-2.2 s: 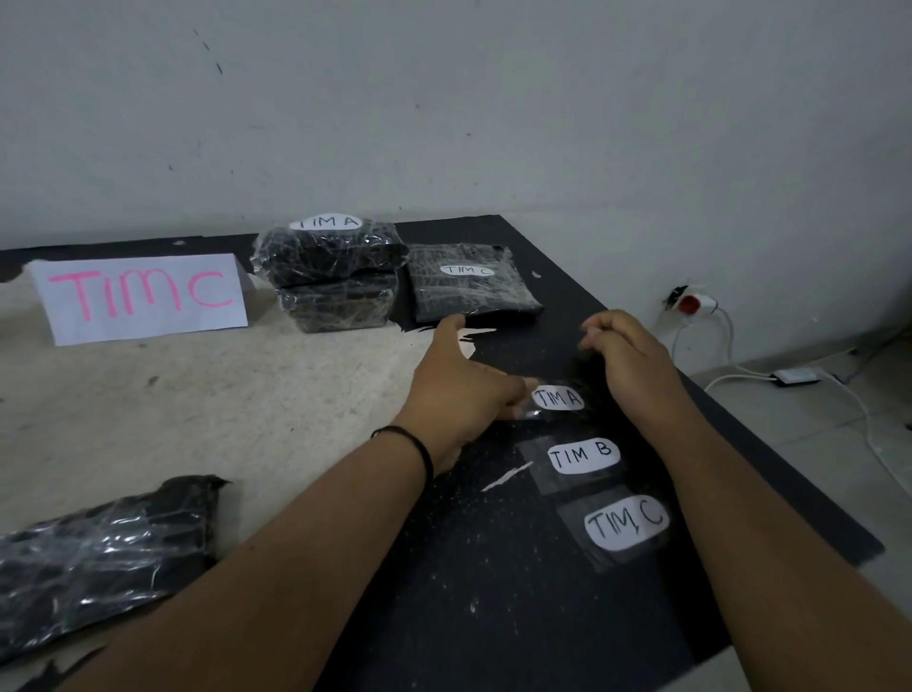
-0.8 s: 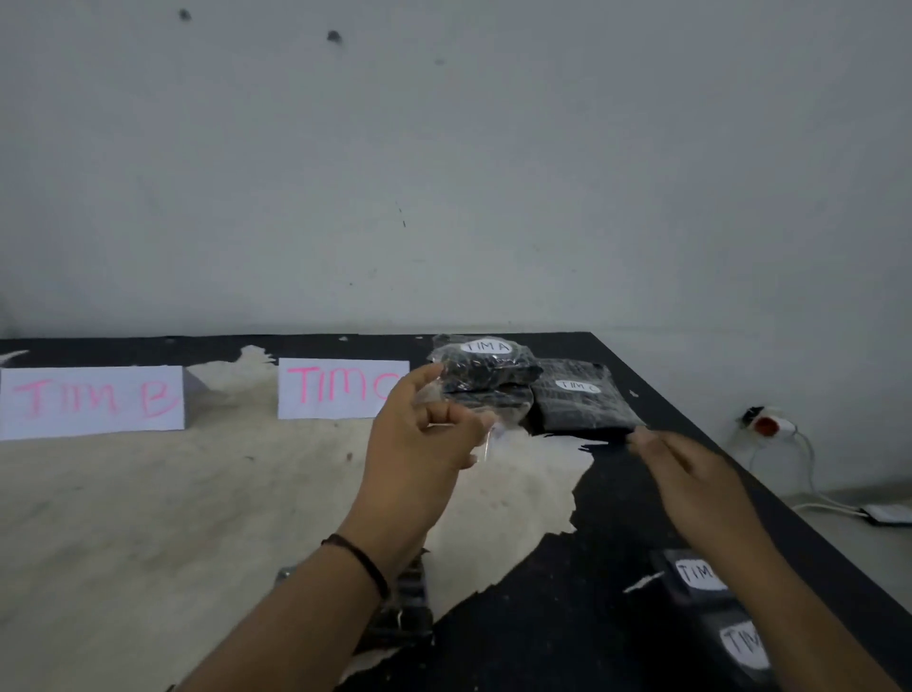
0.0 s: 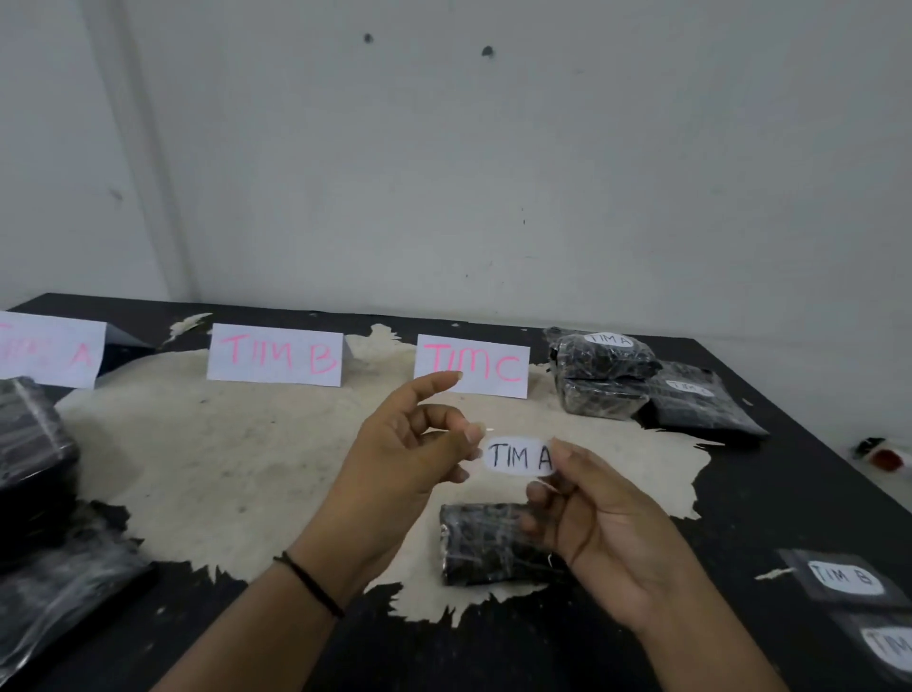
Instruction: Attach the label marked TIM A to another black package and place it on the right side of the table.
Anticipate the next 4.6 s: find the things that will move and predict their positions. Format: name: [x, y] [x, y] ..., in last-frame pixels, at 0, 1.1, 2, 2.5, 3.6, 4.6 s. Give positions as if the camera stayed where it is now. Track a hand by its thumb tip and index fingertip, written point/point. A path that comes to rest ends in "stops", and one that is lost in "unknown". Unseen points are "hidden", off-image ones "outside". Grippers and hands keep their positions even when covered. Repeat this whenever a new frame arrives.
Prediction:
white TIM A label: [519, 457] [407, 561] [522, 514] [514, 522] [506, 542] [503, 547]
left hand: [480, 432]/[465, 374] [372, 548]/[366, 545] [467, 479]/[465, 495] [479, 512]/[453, 488] [471, 531]/[446, 491] [510, 545]/[495, 528]
right hand: [545, 447]/[531, 452] [443, 545]/[432, 538] [549, 508]/[541, 510] [540, 497]/[534, 507] [533, 521]/[525, 528] [525, 532]/[538, 533]

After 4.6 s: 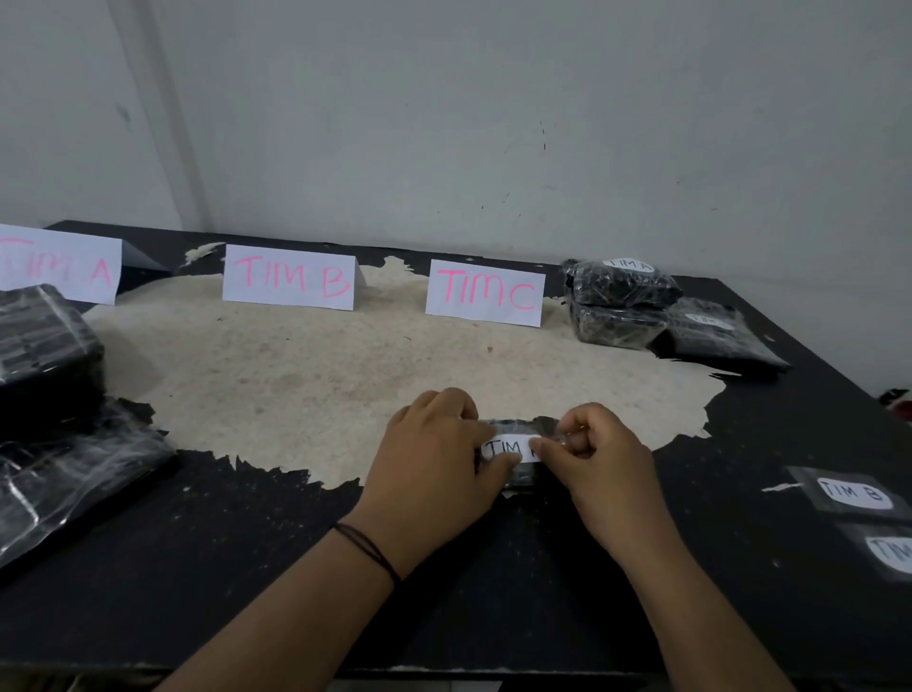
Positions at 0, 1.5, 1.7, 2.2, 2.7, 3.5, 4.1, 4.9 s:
white TIM A label: [512, 448] [513, 451] [517, 449] [521, 442] [523, 443] [577, 412] [671, 239] [649, 354]
small black wrapped package: [513, 457] [508, 455] [510, 452] [516, 447] [519, 444] [576, 414] [672, 244] [647, 366]
left hand: [519, 443]/[504, 432] [502, 448]/[480, 398] [491, 434]/[454, 357] [477, 415]/[485, 413] [513, 441]/[487, 392] [540, 387]/[547, 392] [518, 361]/[522, 354] [507, 349]/[516, 352]
right hand: [534, 436]/[547, 436] [546, 439]/[565, 404] [548, 442]/[549, 414] [537, 454]/[542, 417] [548, 450]/[546, 408] [604, 414]/[602, 401] [704, 239]/[718, 237] [675, 335]/[707, 328]

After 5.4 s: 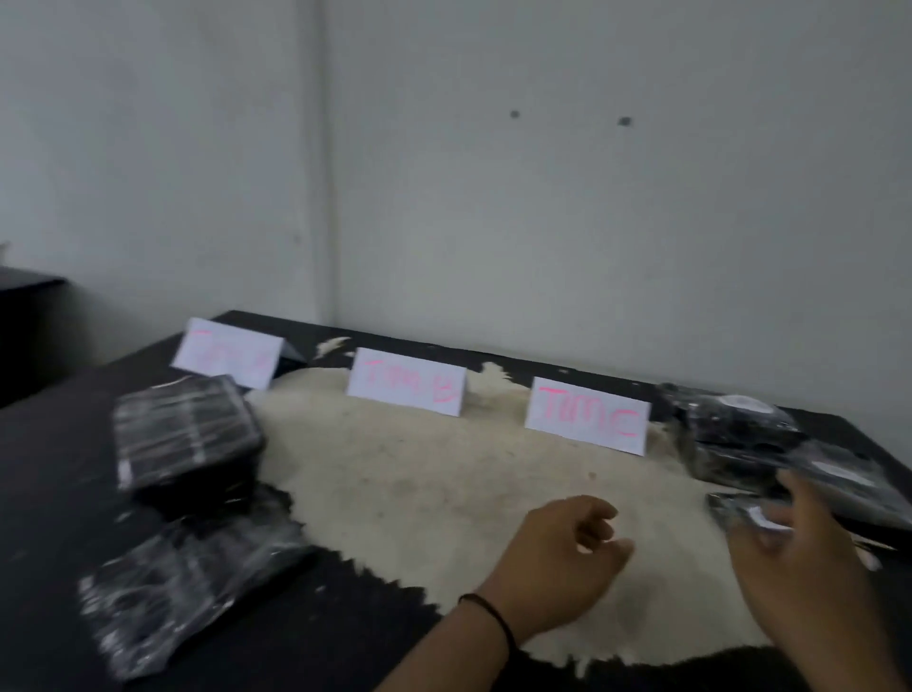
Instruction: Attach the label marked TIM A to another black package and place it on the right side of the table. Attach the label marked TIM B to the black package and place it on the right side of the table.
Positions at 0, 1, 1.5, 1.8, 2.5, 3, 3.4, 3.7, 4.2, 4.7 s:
large black wrapped box: [188, 439] [198, 431] [199, 399] [332, 380] [610, 491] [617, 509] [622, 515] [633, 520] [640, 519] [630, 522]
left hand: [629, 534]/[617, 506] [222, 472]/[209, 432] [201, 456]/[195, 409] [328, 451]/[326, 397] [612, 586]/[620, 525] [646, 593]/[625, 514] [643, 590]/[616, 492] [659, 597]/[624, 492] [689, 593]/[647, 502] [845, 651]/[839, 604]
right hand: [732, 525]/[766, 470] [389, 533]/[387, 506] [398, 522]/[393, 504] [456, 509]/[466, 478] [737, 569]/[736, 540] [720, 577]/[714, 546] [718, 578]/[713, 549] [721, 582]/[717, 554] [743, 604]/[744, 564] outside/[911, 647]

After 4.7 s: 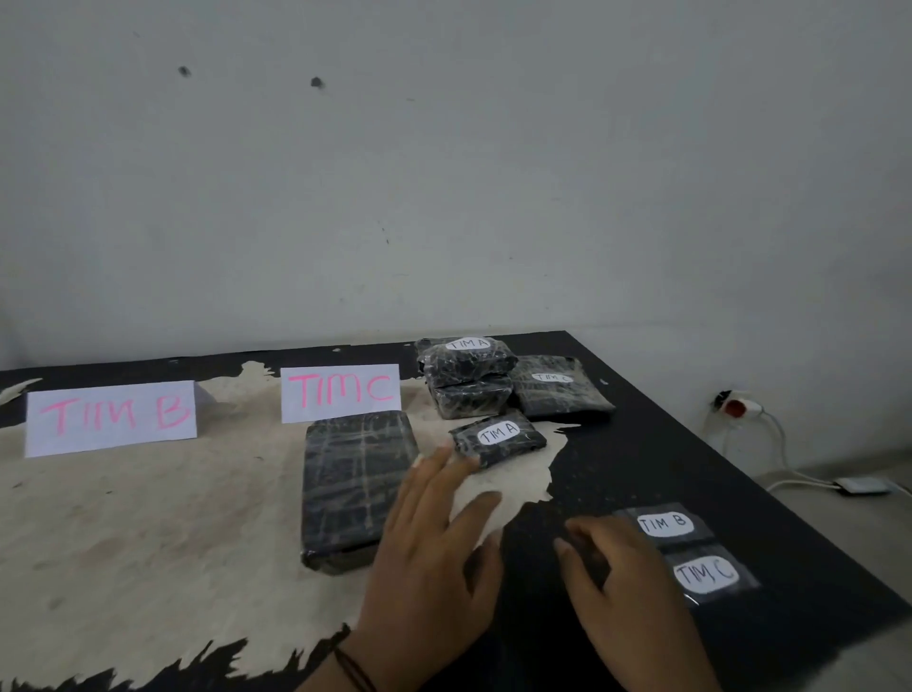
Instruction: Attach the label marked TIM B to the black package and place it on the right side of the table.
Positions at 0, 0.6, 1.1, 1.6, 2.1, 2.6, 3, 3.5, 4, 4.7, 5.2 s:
white TIM B label: [664, 524] [664, 524] [664, 524] [660, 525] [657, 525] [653, 526] [672, 522] [656, 498] [585, 461] [367, 425] [358, 444]
left hand: [499, 536]/[499, 499] [618, 540]/[609, 507] [611, 542]/[595, 504] [610, 537]/[594, 504] [611, 539]/[595, 499] [633, 511]/[626, 501] [643, 494]/[646, 517] [644, 483]/[641, 487] [569, 450]/[569, 450] [348, 419]/[348, 414] [331, 437]/[294, 391]
right hand: [552, 533]/[552, 508] [747, 545]/[737, 537] [630, 503]/[613, 483] [636, 498]/[618, 507] [629, 511]/[629, 510] [631, 507]/[632, 509] [693, 485]/[681, 470] [718, 479]/[699, 468] [737, 461]/[716, 486] [408, 413]/[398, 417] [390, 437]/[388, 445]

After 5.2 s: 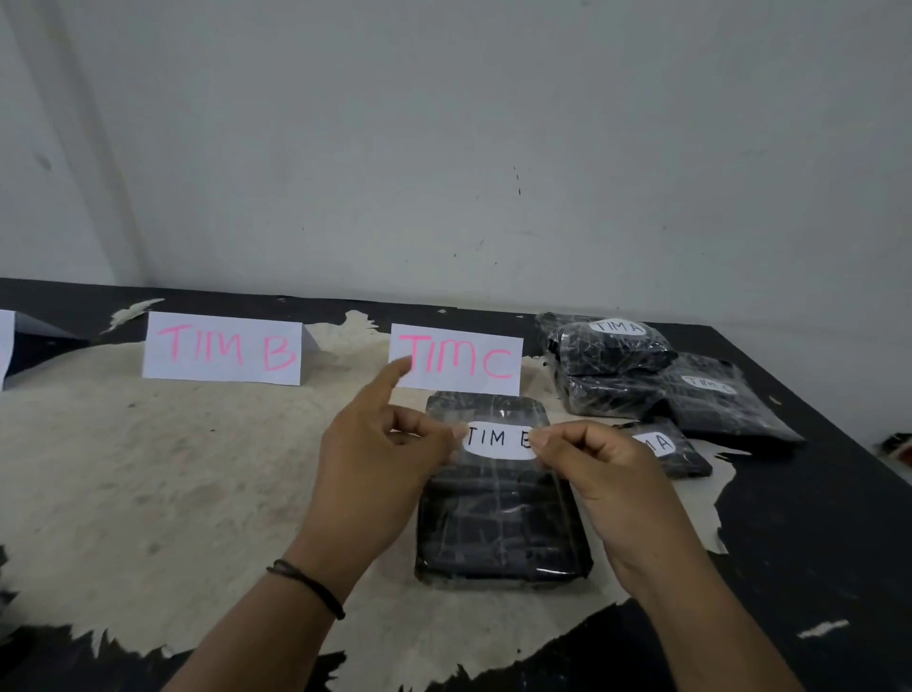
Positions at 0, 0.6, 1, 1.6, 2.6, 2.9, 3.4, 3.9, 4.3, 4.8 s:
large black wrapped box: [500, 492] [500, 492] [500, 492] [500, 492] [500, 492] [500, 492] [495, 487] [470, 452] [702, 410] [722, 459]
white TIM B label: [500, 439] [500, 453] [500, 458] [502, 463] [498, 462] [500, 465] [502, 462] [472, 428] [729, 393] [758, 458]
left hand: [463, 422]/[422, 355] [464, 429]/[410, 371] [473, 436]/[412, 371] [476, 446]/[486, 433] [458, 450]/[465, 422] [452, 440]/[459, 417] [447, 435]/[473, 439] [425, 435]/[437, 400] [468, 461]/[453, 410] [474, 477]/[473, 444]
right hand: [533, 434]/[529, 443] [513, 445]/[530, 462] [508, 444]/[532, 464] [511, 448]/[562, 384] [476, 480]/[481, 464] [475, 485]/[486, 467] [524, 452]/[549, 496] [521, 452]/[520, 438] [735, 431]/[722, 428] [726, 496]/[810, 497]

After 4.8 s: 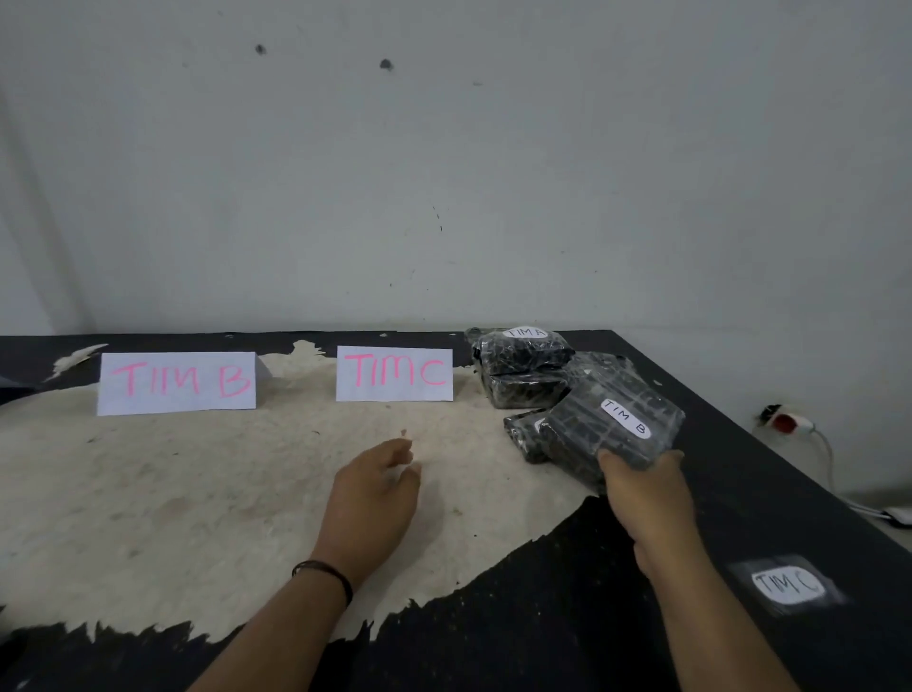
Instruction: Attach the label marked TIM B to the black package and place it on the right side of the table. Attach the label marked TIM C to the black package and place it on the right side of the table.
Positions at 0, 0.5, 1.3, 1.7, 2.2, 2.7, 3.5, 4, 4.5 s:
large black wrapped box: [610, 427] [591, 431] stops
flat black wrapped package: hidden outside outside outside outside [33, 556] [505, 504] [480, 534] [478, 552]
left hand: [414, 458]/[412, 434] [315, 418]/[321, 400] outside outside outside outside/[7, 580] [447, 481]/[421, 440] [440, 507]/[416, 455] [441, 513]/[432, 459]
right hand: [604, 447]/[665, 442] [444, 459]/[488, 394] [114, 591]/[153, 542] [102, 583]/[147, 522] [74, 576]/[116, 507] [157, 547]/[139, 537] [567, 517]/[561, 498] [527, 561]/[539, 519] [521, 567]/[531, 530]

